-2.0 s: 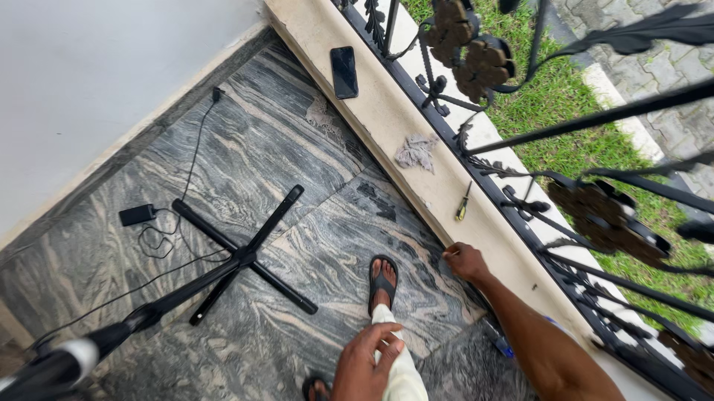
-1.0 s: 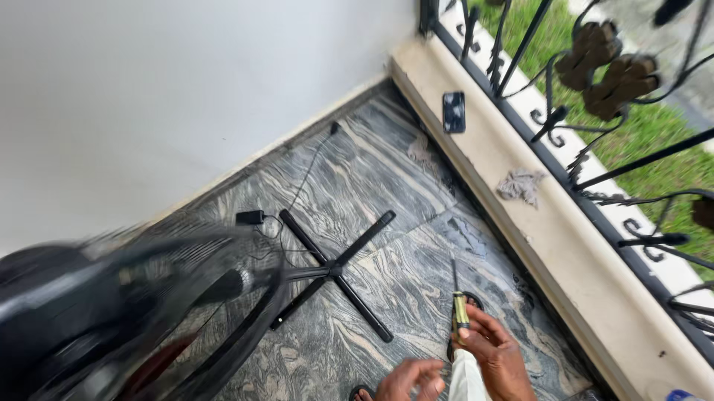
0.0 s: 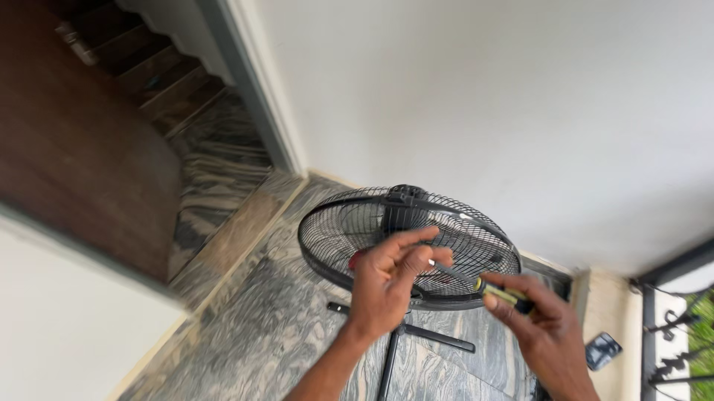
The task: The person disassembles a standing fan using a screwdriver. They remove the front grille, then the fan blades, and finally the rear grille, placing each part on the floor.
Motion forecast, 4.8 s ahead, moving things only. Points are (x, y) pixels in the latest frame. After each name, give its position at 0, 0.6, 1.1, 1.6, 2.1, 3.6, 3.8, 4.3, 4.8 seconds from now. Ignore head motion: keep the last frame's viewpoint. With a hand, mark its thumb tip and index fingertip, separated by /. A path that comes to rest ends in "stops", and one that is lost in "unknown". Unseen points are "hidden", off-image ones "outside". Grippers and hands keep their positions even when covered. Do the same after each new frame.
yellow and black screwdriver: (486, 287) (459, 215) (464, 208) (463, 206) (460, 204) (447, 194) (449, 195) (459, 212) (459, 217)
left hand: (425, 252)/(435, 235) (388, 208)/(385, 196) (391, 206)/(388, 198) (390, 208)/(389, 199) (387, 205)/(388, 197) (378, 198)/(378, 191) (378, 199)/(380, 192) (390, 214)/(392, 203) (397, 213)/(395, 206)
right hand: (486, 303)/(483, 283) (462, 216)/(459, 211) (462, 211)/(459, 201) (462, 218)/(457, 202) (464, 213)/(454, 199) (464, 175)/(465, 181) (466, 182)/(469, 178) (481, 198)/(483, 200) (484, 203)/(487, 207)

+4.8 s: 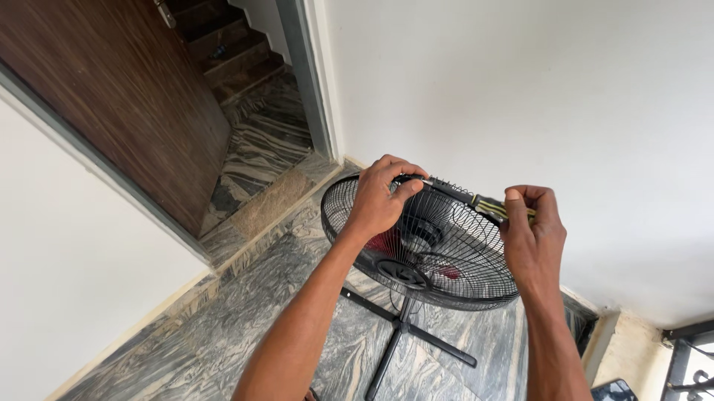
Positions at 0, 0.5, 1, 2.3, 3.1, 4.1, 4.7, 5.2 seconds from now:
yellow and black screwdriver: (482, 204) (487, 192) (480, 202) (488, 197) (490, 187) (491, 187) (492, 185) (491, 193)
right hand: (510, 196)/(512, 201) (513, 186)/(517, 190) (493, 203)/(507, 191) (500, 196)/(517, 185) (513, 177)/(520, 186) (518, 172)/(522, 179) (522, 172)/(521, 176) (502, 196)/(517, 185)

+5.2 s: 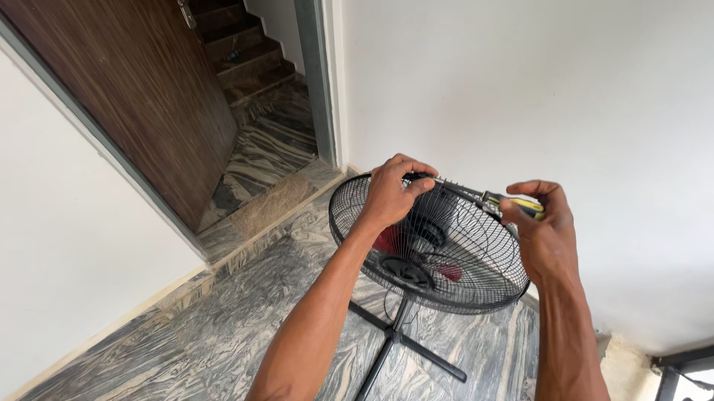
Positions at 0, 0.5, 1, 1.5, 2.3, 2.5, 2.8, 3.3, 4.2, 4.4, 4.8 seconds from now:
yellow and black screwdriver: (492, 199) (492, 199) (495, 203) (495, 202) (490, 205) (496, 204) (490, 205) (482, 207) stops
right hand: (503, 202)/(517, 194) (512, 190)/(517, 192) (516, 195)/(522, 205) (513, 198)/(522, 196) (518, 198)/(518, 207) (509, 205)/(521, 199) (507, 208)/(516, 203) (506, 191)/(506, 204) (504, 201)/(501, 211) (492, 211)/(503, 208) (496, 199)/(501, 210)

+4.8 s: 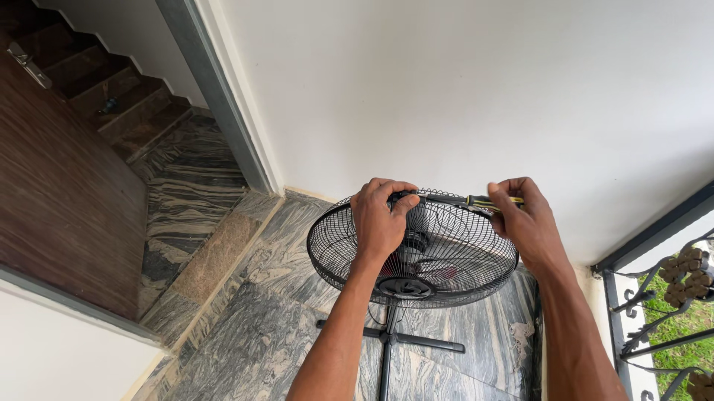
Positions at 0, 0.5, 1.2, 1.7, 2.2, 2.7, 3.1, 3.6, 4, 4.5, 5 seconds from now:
yellow and black screwdriver: (475, 200) (476, 201) (474, 205) (475, 205) (477, 207) (475, 208) (475, 207) (486, 209) (549, 317) (449, 326) (446, 333)
right hand: (490, 188)/(496, 196) (493, 193)/(497, 188) (493, 191)/(494, 195) (495, 202)/(501, 194) (491, 209)/(502, 195) (492, 212)/(503, 197) (492, 214)/(504, 196) (501, 214)/(510, 200) (560, 283)/(566, 296) (456, 305)/(450, 299) (451, 313)/(445, 307)

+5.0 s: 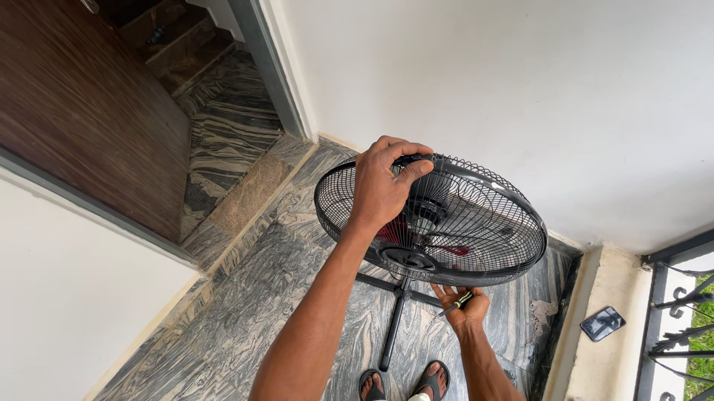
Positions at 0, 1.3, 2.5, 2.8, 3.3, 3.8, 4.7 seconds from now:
yellow and black screwdriver: (459, 303) (457, 318) (466, 352) (479, 382) outside outside outside
front wire fan grille: (417, 244) (416, 259) (435, 299) (459, 329) outside outside outside
black grille rim ring: (431, 223) (429, 244) (441, 293) (470, 325) outside outside outside
left hand: (432, 166)/(429, 155) (426, 187)/(425, 173) (455, 265)/(459, 242) (493, 303)/(506, 272) outside outside outside
right hand: (468, 285)/(462, 277) (469, 295)/(461, 283) (480, 324)/(467, 309) (500, 356)/(485, 338) outside outside outside

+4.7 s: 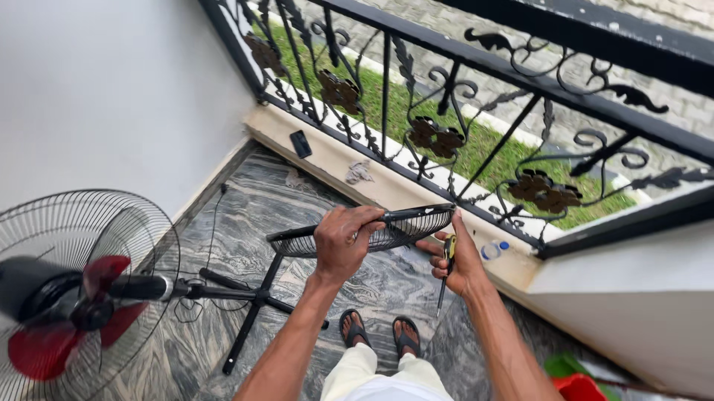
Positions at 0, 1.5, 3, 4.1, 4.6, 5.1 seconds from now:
yellow and black screwdriver: (447, 267) (453, 244) (466, 245) (444, 236) (431, 244) (421, 265)
front wire fan grille: (366, 236) (428, 179) (432, 174) (427, 173) (422, 175) (411, 191)
black grille rim ring: (363, 226) (423, 194) (413, 199) (407, 197) (403, 209) (395, 221)
left hand: (382, 221)/(380, 211) (414, 217)/(421, 217) (402, 238)/(411, 234) (397, 239)/(405, 231) (386, 259)/(397, 251) (377, 271)/(390, 258)
right hand: (463, 210)/(436, 231) (458, 229)/(458, 228) (454, 237)/(465, 244) (444, 221)/(442, 222) (430, 231)/(430, 230) (420, 254)/(421, 251)

